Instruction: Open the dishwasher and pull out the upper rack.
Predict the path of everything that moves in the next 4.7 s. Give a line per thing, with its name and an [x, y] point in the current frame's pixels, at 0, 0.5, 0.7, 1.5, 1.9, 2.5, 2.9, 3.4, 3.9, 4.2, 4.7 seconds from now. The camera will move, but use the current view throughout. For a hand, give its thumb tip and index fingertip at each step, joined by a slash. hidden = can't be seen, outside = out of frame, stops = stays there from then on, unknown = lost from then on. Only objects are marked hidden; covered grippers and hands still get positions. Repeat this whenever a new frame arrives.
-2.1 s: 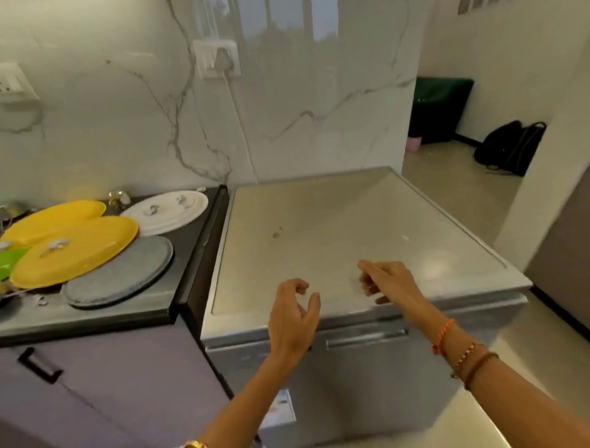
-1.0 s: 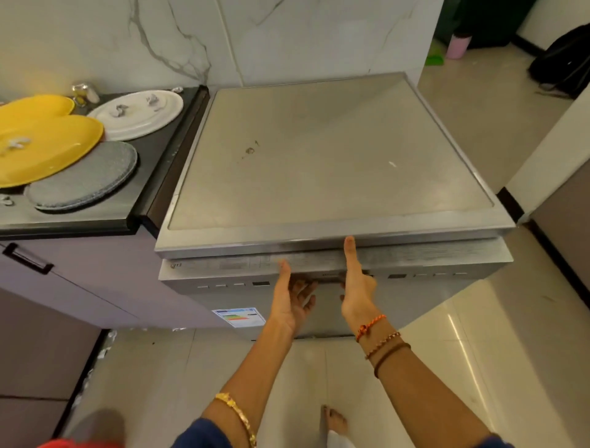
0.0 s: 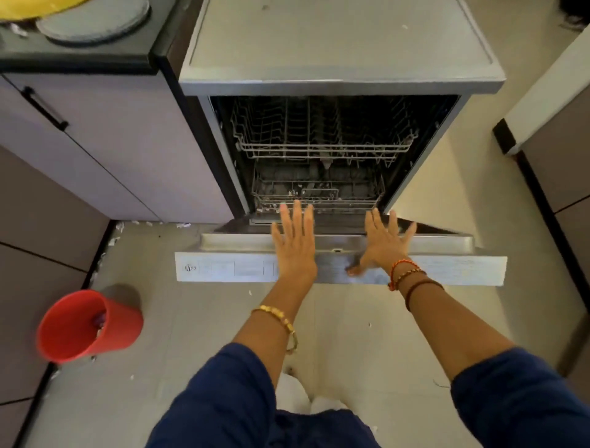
steel dishwasher door: [336, 242] [323, 293] [319, 298] [316, 289] stops
upper wire dishwasher rack: [323, 129] [323, 129] [323, 129] [323, 129] [323, 129] [324, 117] [323, 135] [323, 171] [321, 182] [327, 181] [327, 181]
left hand: [305, 255]/[304, 199] [301, 362]/[309, 330] [320, 390]/[305, 357] [301, 351]/[300, 343] [300, 241]/[306, 233] [314, 154]/[304, 143] [311, 172]/[302, 174] [318, 225]/[310, 229] [314, 256]/[309, 251] [304, 284]/[303, 248] [245, 165]/[243, 171]
right hand: [346, 272]/[372, 210] [332, 391]/[351, 337] [319, 389]/[339, 359] [332, 353]/[329, 349] [347, 235]/[339, 227] [342, 159]/[354, 143] [344, 172]/[354, 177] [356, 225]/[365, 232] [354, 261]/[365, 252] [359, 292]/[367, 252] [292, 144]/[300, 144]

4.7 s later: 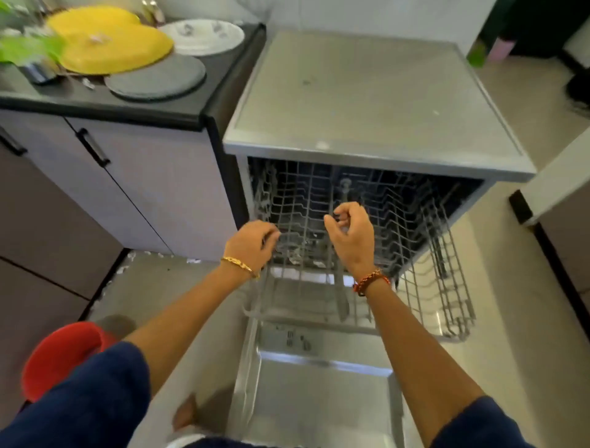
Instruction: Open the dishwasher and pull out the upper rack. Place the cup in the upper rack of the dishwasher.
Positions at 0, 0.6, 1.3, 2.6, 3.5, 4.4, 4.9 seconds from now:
white mug with red flowers: hidden outside outside outside [66, 12] [343, 220] [356, 212]
smaller steel measuring cup with wire handle: [39, 69] [39, 69] [41, 69] outside [126, 9] [351, 255] [339, 245]
left hand: [278, 230]/[274, 234] [73, 73]/[68, 67] [8, 57]/[15, 55] outside [60, 24]/outside [343, 237]/[351, 206] [358, 225]/[357, 198]
right hand: [327, 216]/[335, 216] [108, 57]/[115, 49] [44, 85]/[44, 55] outside [107, 6]/[147, 23] [335, 239]/[366, 260] [323, 240]/[356, 247]

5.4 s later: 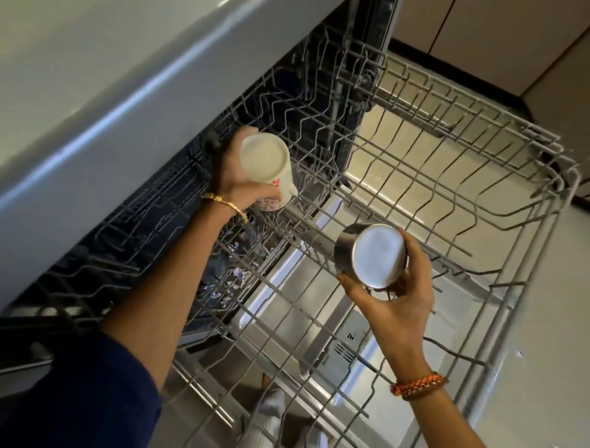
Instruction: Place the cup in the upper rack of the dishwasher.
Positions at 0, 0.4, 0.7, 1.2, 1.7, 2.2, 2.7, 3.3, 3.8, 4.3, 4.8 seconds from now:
white mug with red flowers: [267, 169] [275, 167] [269, 173] [265, 185] stops
smaller steel measuring cup with wire handle: [372, 256] [377, 254] [345, 293] [298, 356] [290, 366] [348, 281] [360, 242] [362, 254] stops
left hand: [275, 191]/[256, 129] [283, 185]/[263, 125] [270, 200]/[232, 152] [244, 277]/[225, 237] [247, 278]/[226, 242] [257, 268]/[241, 219] [286, 273]/[264, 233] [292, 303]/[292, 290] unknown
right hand: [345, 277]/[396, 229] [352, 280]/[405, 227] [316, 330]/[363, 260] [278, 412]/[302, 329] [290, 435]/[304, 332] [322, 324]/[363, 254] [359, 268]/[368, 214] [404, 330]/[421, 310] unknown

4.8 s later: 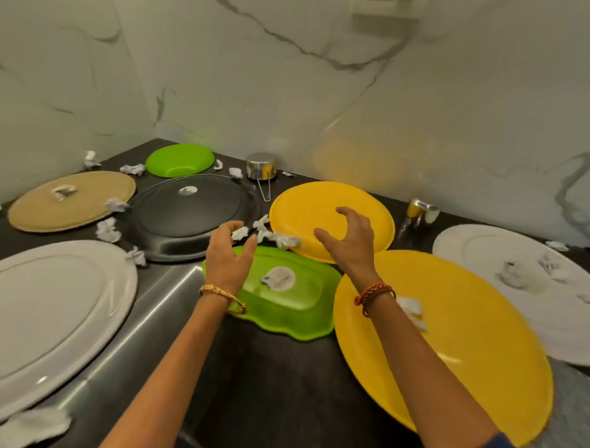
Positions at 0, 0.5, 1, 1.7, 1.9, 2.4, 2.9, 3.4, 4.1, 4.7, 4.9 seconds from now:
larger steel measuring cup with wire handle: [261, 167] [261, 167] [261, 165] [267, 127] [323, 113] outside hidden outside outside outside outside
small steel mug: [421, 212] [421, 212] [372, 166] [368, 177] [419, 204] outside hidden hidden hidden outside outside
left hand: [252, 238]/[240, 226] [282, 198]/[272, 187] [278, 180]/[254, 174] [275, 144]/[263, 143] [307, 135]/[312, 140] outside unknown
right hand: [316, 228]/[338, 206] [394, 206]/[433, 186] [351, 168]/[385, 149] [343, 176]/[387, 157] [391, 195]/[454, 185] unknown

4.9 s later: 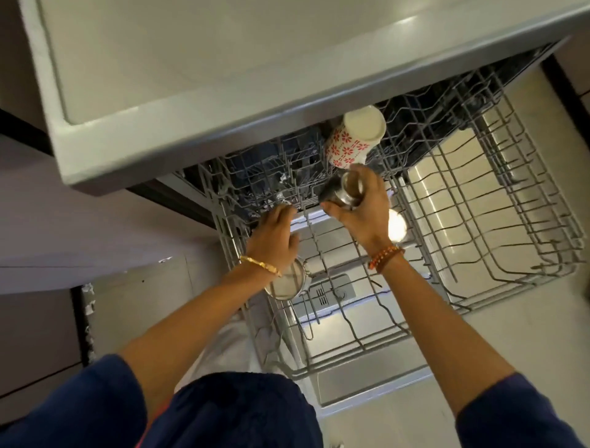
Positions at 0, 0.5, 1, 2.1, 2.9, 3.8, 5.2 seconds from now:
small steel mug: [342, 189] [303, 163] [304, 165] [310, 166] stops
left hand: [296, 232]/[294, 209] [300, 225]/[292, 194] [305, 223]/[294, 206] [241, 216]/[249, 214] unknown
right hand: [320, 206]/[349, 170] [299, 178]/[298, 139] [296, 171]/[308, 137] [253, 181]/[269, 176] outside unknown

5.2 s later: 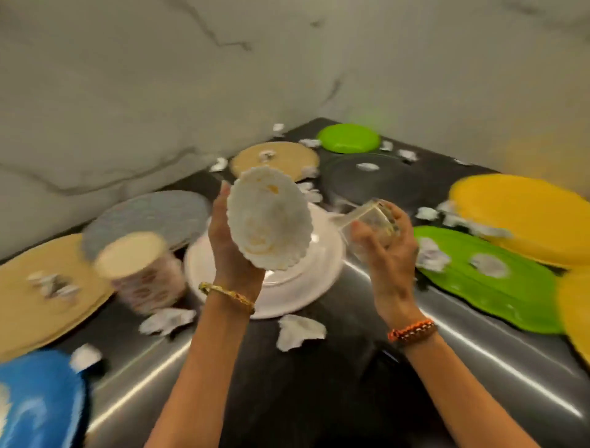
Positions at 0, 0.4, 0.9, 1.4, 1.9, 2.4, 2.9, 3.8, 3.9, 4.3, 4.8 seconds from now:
white scalloped bowl: [269, 218] outside hidden hidden hidden hidden outside outside outside outside hidden
clear drinking glass: [369, 227] outside hidden hidden hidden hidden hidden hidden hidden hidden hidden
left hand: [228, 184]/[258, 179] outside unknown
right hand: [355, 227]/[375, 204] outside unknown

